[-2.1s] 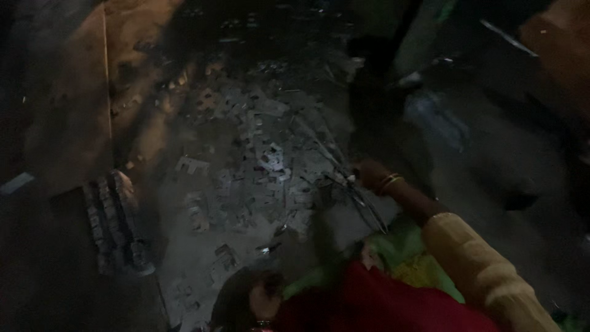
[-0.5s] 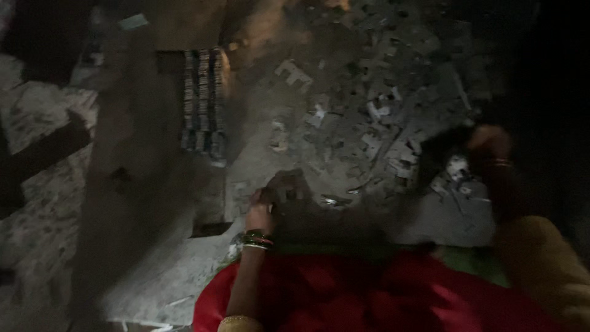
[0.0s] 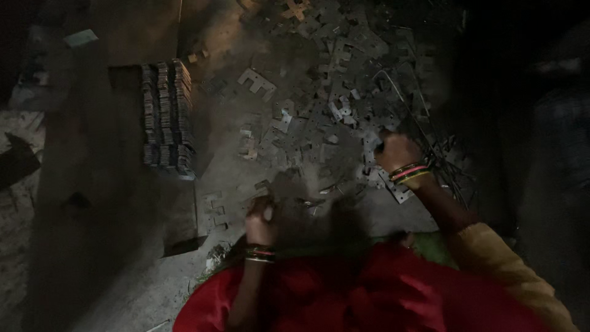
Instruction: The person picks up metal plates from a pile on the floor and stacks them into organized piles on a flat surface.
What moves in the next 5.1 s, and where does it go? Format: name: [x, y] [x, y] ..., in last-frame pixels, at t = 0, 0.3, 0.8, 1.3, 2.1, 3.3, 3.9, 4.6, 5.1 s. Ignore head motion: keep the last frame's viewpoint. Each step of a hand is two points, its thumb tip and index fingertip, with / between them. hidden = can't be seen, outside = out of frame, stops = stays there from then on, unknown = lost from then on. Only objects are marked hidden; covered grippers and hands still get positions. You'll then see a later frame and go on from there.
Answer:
small stack of E-shaped metal plates: [275, 203] [302, 204] [298, 222] [299, 211] [299, 216] [307, 214] [302, 218] [315, 215] [313, 215]
left hand: [274, 210]/[270, 198] [282, 194]/[297, 194] [280, 206]/[294, 198] [277, 198]/[293, 194] [288, 205]/[293, 203] [306, 205]/[302, 204] [301, 209]/[294, 208] [299, 206]/[307, 198] [305, 208]/[309, 205]
right hand: [376, 159]/[384, 154] [344, 167]/[349, 159] [339, 161]/[347, 154] [365, 184]/[362, 166] [411, 165]/[408, 168] [499, 178]/[511, 182] [377, 154]/[389, 159] [384, 178]/[380, 173] [371, 154]/[356, 149]

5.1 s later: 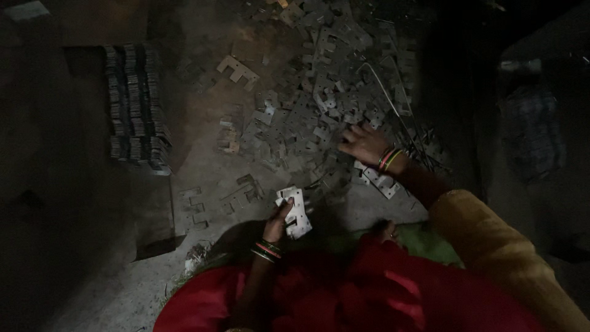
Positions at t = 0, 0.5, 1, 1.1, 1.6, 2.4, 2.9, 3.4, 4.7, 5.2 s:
small stack of E-shaped metal plates: [294, 211] [297, 209] [298, 204] [299, 206] [291, 208] [283, 224] [287, 223] [285, 221] [280, 219] [284, 222]
E-shaped metal plate: [380, 180] [363, 176] hidden hidden hidden hidden hidden hidden hidden hidden
shiny E-shaped metal plate: hidden [360, 155] [356, 156] [356, 152] [289, 204] hidden hidden hidden hidden hidden
left hand: [287, 204]/[289, 200] [293, 205]/[300, 198] [285, 193]/[289, 188] [287, 194]/[286, 188] [260, 199]/[285, 188] [256, 217]/[274, 205] [273, 220]/[276, 203] [266, 217]/[277, 203] [267, 209]/[274, 204] [268, 216]/[276, 200]
right hand: [353, 149]/[338, 143] [370, 178]/[370, 173] [358, 166]/[368, 164] [360, 159]/[373, 156] [355, 167]/[346, 165] [375, 105]/[358, 91] [364, 128]/[376, 136] [352, 129]/[360, 122] [394, 125]/[402, 127] [393, 126]/[402, 117]

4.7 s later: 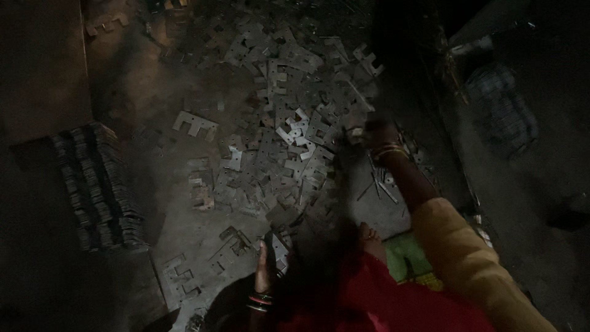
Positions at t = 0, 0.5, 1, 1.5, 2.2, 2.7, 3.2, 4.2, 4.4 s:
long bent metal strip: [367, 105] [367, 105] [367, 105] [367, 105] [367, 105] [367, 105] [379, 118] [404, 144] [395, 137]
right hand: [367, 136]/[376, 136] [366, 138]/[373, 127] [348, 125]/[359, 129] [383, 114]/[384, 103] [318, 173]/[325, 173] [313, 162]/[319, 163] [371, 149]/[377, 148] [447, 164]/[453, 156] [432, 170]/[437, 164]

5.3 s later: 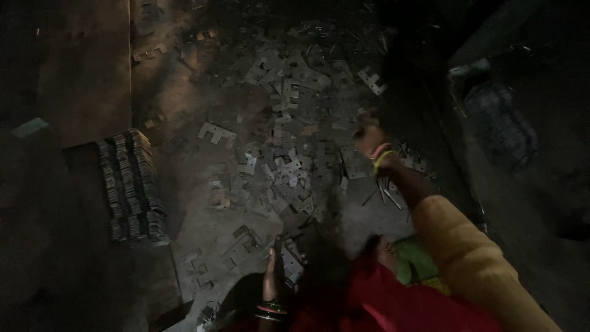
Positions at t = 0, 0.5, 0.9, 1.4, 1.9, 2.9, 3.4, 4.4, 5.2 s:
long bent metal strip: [355, 106] [330, 181] [379, 127] [363, 170] [323, 193] [355, 179] stops
small stack of E-shaped metal plates: [290, 263] [289, 255] [288, 260] [282, 254] [273, 260] [270, 269] [276, 259] [273, 259] [281, 246]
left hand: [262, 260]/[279, 244] [270, 247]/[279, 241] [266, 246]/[275, 240] [261, 244]/[271, 234] [247, 250]/[263, 239] [237, 263]/[268, 243] [242, 255]/[262, 245] [244, 258]/[265, 243] [275, 254]/[285, 250]
right hand: [357, 132]/[363, 122] [350, 226]/[350, 207] [380, 158]/[383, 171] [366, 213]/[373, 197] [343, 203]/[346, 199] [290, 181]/[269, 183] [303, 206]/[285, 198] [320, 168]/[316, 158] [319, 187]/[304, 185]

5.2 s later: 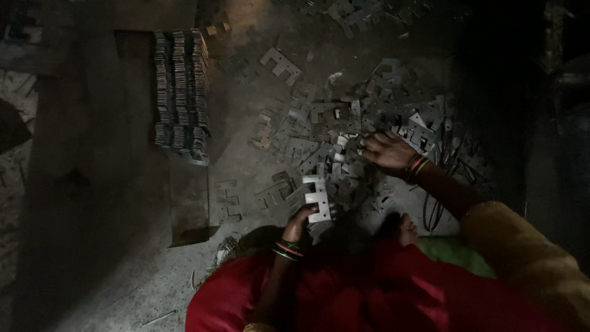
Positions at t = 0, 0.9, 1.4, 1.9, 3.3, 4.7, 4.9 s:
small stack of E-shaped metal plates: [315, 203] [308, 210] [306, 212] [309, 211] [299, 222] [301, 218] [296, 217]
left hand: [308, 209]/[317, 207] [294, 207]/[306, 201] [299, 205]/[309, 199] [302, 205]/[311, 200] [277, 199]/[285, 190] [277, 195]/[293, 187] [271, 196]/[290, 186]
right hand: [376, 157]/[362, 151] [357, 161]/[357, 138] [361, 160]/[355, 137] [350, 165]/[343, 146] [344, 185]/[334, 163] [340, 183]/[329, 169] [367, 165]/[355, 151]

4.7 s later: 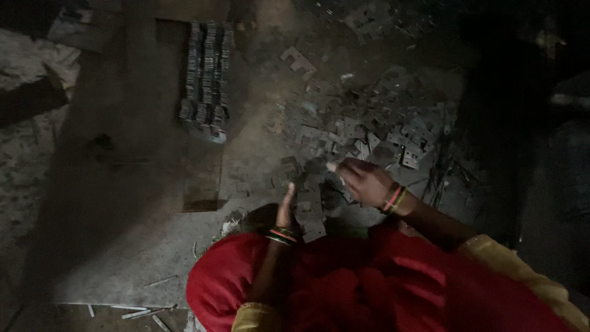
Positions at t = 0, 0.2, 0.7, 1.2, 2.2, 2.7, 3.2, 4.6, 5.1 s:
small stack of E-shaped metal plates: [310, 212] [305, 211] [309, 212] [307, 206] [301, 204] [305, 204] [312, 206] [280, 187] [233, 178]
left hand: [289, 187]/[305, 182] [283, 187]/[302, 180] [298, 193]/[309, 189] [297, 194]/[310, 191] [287, 190]/[300, 184] [293, 189]/[305, 184] [306, 184]/[318, 180] [269, 178]/[279, 170] [235, 193]/[220, 163]
right hand: [352, 182]/[343, 167] [380, 169]/[370, 154] [398, 164]/[385, 150] [382, 174]/[378, 167] [388, 178]/[399, 184] [380, 165]/[371, 151] [330, 154]/[324, 136] [265, 181]/[254, 154] [230, 198]/[225, 164]

